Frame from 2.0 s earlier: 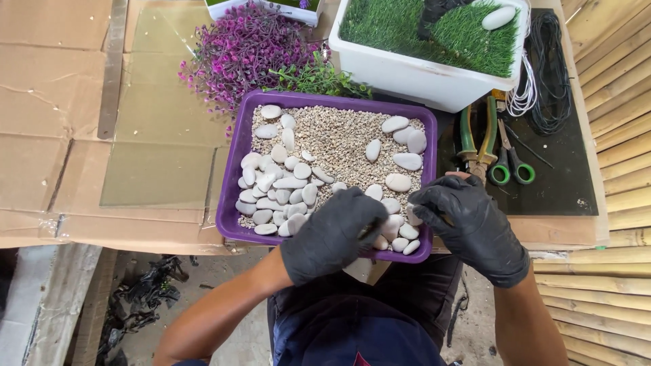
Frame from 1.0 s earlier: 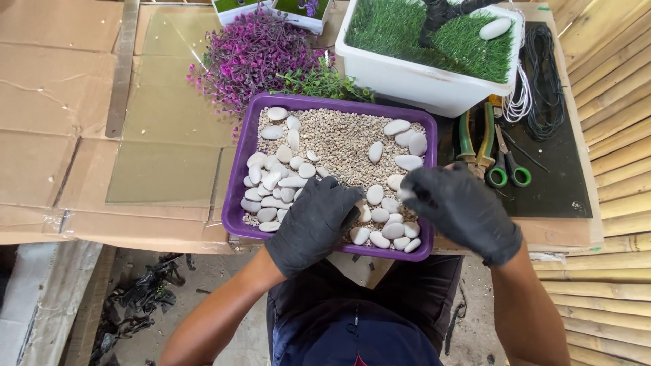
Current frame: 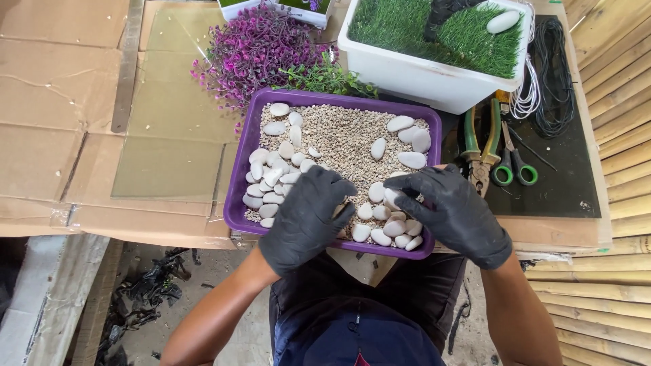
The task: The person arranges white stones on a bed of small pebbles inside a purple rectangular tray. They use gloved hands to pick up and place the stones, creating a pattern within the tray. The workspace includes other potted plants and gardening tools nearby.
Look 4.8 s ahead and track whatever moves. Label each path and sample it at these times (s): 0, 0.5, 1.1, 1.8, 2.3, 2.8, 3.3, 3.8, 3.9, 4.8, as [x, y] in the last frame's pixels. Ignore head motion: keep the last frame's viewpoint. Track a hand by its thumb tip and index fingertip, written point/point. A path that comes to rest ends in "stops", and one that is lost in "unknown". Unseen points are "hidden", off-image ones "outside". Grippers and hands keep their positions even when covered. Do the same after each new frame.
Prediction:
left hand: [357, 207]/[352, 193] [340, 218]/[341, 195] [366, 212]/[355, 210] [340, 235]/[330, 230] [353, 224]/[354, 214] [337, 197]/[340, 187] [323, 223]/[326, 204] [307, 216]/[304, 198] [304, 211]/[302, 194] [277, 204]/[269, 193]
right hand: [392, 201]/[391, 188] [371, 211]/[365, 204] [361, 227]/[359, 203] [374, 206]/[368, 185] [402, 213]/[396, 194] [369, 201]/[370, 191] [346, 221]/[353, 215] [325, 228]/[315, 220] [320, 225]/[318, 211] [317, 218]/[318, 201]

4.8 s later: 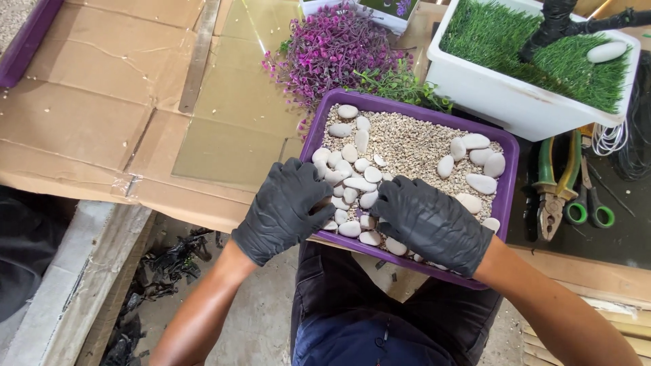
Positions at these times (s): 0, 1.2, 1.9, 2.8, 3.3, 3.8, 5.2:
long white stone: [359, 184] [357, 183] hidden [396, 202] hidden hidden hidden
left hand: [335, 208]/[328, 196] [330, 209]/[326, 198] [373, 216]/[367, 206] [385, 201]/[377, 193] [321, 141]/[324, 140] [320, 166]/[316, 145] [328, 184]/[327, 176]
right hand: [373, 228]/[376, 211] [382, 195]/[372, 186] [373, 224]/[363, 198] [409, 196]/[395, 185] [449, 191]/[442, 163] [407, 194]/[405, 179] [357, 168]/[345, 161]

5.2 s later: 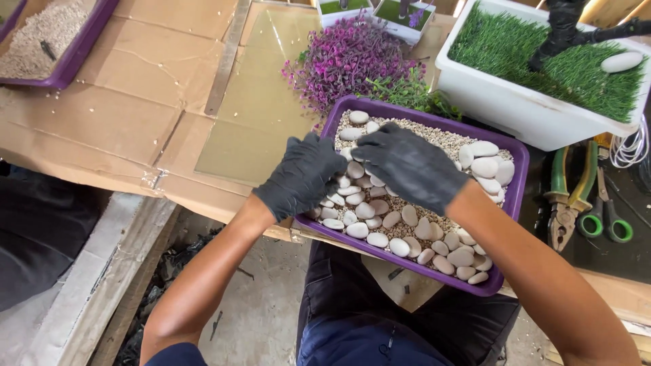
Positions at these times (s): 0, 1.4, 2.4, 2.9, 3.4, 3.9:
rounded white stone: [358, 117] [358, 117] [360, 124] [374, 116] hidden hidden
left hand: [339, 186]/[338, 178] [413, 132]/[442, 126] [386, 124]/[384, 115] [371, 123]/[363, 118] [368, 150]/[370, 139] [353, 150]/[349, 143]
right hand: [366, 171]/[355, 164] [470, 182]/[462, 155] [435, 151]/[436, 137] [477, 148]/[482, 128] [429, 170]/[428, 159] [367, 143]/[367, 130]

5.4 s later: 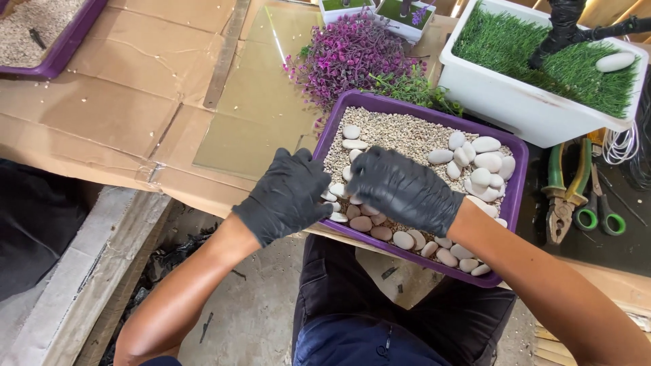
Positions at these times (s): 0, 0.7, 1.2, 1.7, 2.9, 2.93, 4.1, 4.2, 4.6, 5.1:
smooth white stone: hidden hidden hidden hidden [452, 140] [447, 122] [491, 132] [491, 133] [501, 146] [455, 153]
left hand: [333, 209]/[325, 190] [335, 182]/[331, 172] [385, 154]/[389, 145] [350, 186]/[341, 173] [344, 193]/[336, 183] [338, 201]/[329, 188] [328, 168]/[327, 165] [329, 167]/[327, 164] [329, 166]/[323, 168] [328, 174]/[326, 172]
right hand: [346, 202]/[338, 191] [362, 183]/[364, 167] [413, 170]/[405, 141] [389, 159]/[381, 140] [432, 139]/[429, 119] [448, 123]/[446, 95] [521, 147]/[484, 137] [505, 142]/[481, 132] [498, 138]/[501, 147] [464, 163]/[455, 142]

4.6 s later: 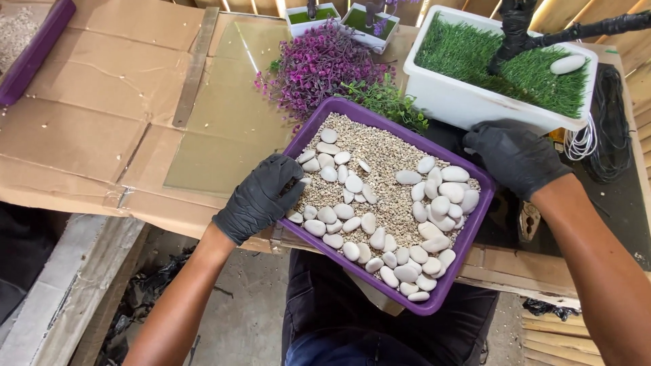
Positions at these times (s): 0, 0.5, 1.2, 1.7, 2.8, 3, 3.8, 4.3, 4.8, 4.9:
purple tray of pebbles and white stones: [384, 200] [380, 201] [385, 193] [384, 185] stops
smooth white stone: [470, 149] [425, 161] hidden hidden hidden hidden hidden hidden hidden hidden
left hand: [303, 181]/[297, 184] [303, 189]/[301, 187] [283, 180]/[283, 183] [304, 181]/[301, 184] [308, 211]/[295, 198] [294, 193]/[298, 184] [321, 187]/[321, 177] [342, 223]/[329, 220] [338, 200]/[336, 194] [344, 192]/[337, 184]
right hand: [465, 143]/[470, 150] [434, 170]/[423, 151] [444, 131]/[432, 127] [405, 154]/[408, 144] [349, 207]/[342, 196] [353, 210]/[350, 200] [349, 205]/[356, 202] [439, 162]/[430, 129] [375, 199]/[367, 194] [367, 202]/[354, 190]

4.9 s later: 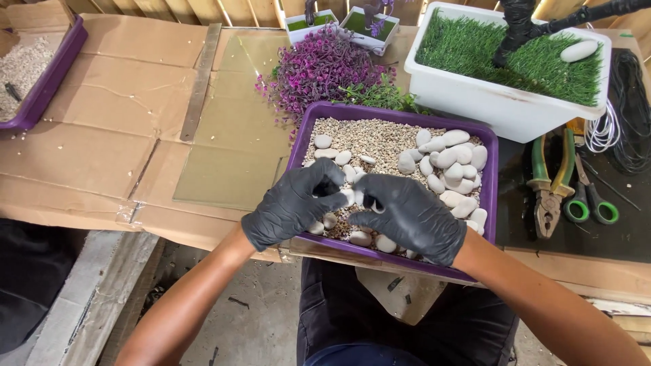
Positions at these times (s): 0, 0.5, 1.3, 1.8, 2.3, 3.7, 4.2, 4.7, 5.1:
round flat white stone: [362, 180] [364, 174] [367, 166] stops
left hand: [346, 197]/[338, 190] [376, 210]/[386, 184] [363, 193]/[361, 193] [351, 195]/[344, 169] [362, 201]/[359, 188] [353, 195]/[353, 186] [373, 262]/[356, 244] [377, 239]/[366, 229] [366, 240]/[373, 224]
right hand: [370, 207]/[356, 194] [416, 176]/[417, 142] [383, 208]/[391, 189] [383, 199]/[380, 186] [401, 192]/[400, 190] [436, 203]/[434, 199] [410, 251]/[395, 245] [381, 242]/[385, 232] [380, 243]/[386, 225]

